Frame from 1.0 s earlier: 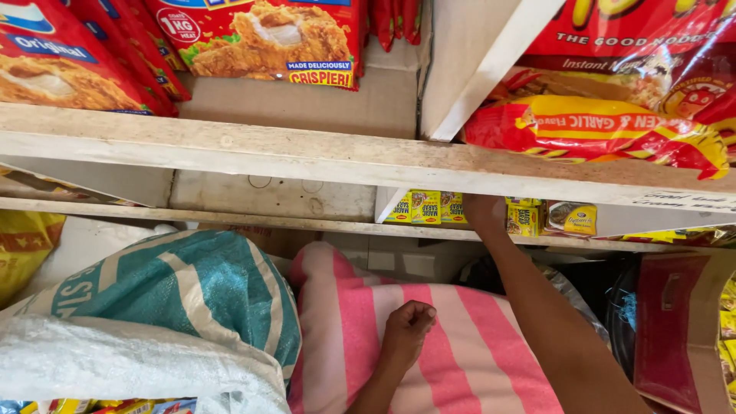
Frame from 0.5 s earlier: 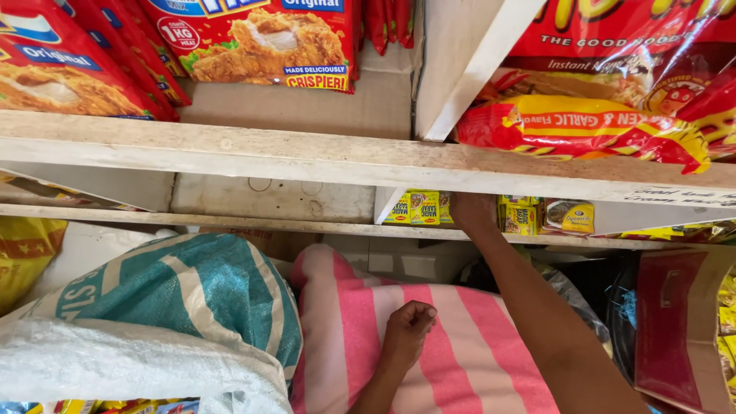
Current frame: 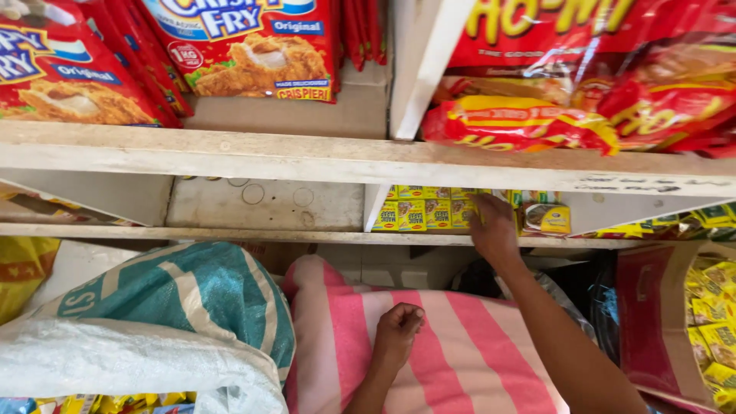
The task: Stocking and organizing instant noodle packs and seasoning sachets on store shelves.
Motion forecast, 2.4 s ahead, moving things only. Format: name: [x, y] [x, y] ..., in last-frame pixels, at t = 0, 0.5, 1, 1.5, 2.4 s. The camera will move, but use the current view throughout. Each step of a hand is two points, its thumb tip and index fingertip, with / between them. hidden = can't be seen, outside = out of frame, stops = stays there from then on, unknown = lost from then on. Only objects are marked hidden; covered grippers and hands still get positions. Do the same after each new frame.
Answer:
left hand: [421, 313]/[422, 316] [413, 324]/[414, 326] [393, 316]/[392, 318] [400, 323]/[401, 327] [433, 333]/[437, 335]
right hand: [473, 214]/[475, 197] [727, 296]/[725, 287] [687, 362]/[711, 346] outside [453, 340]/[448, 335]

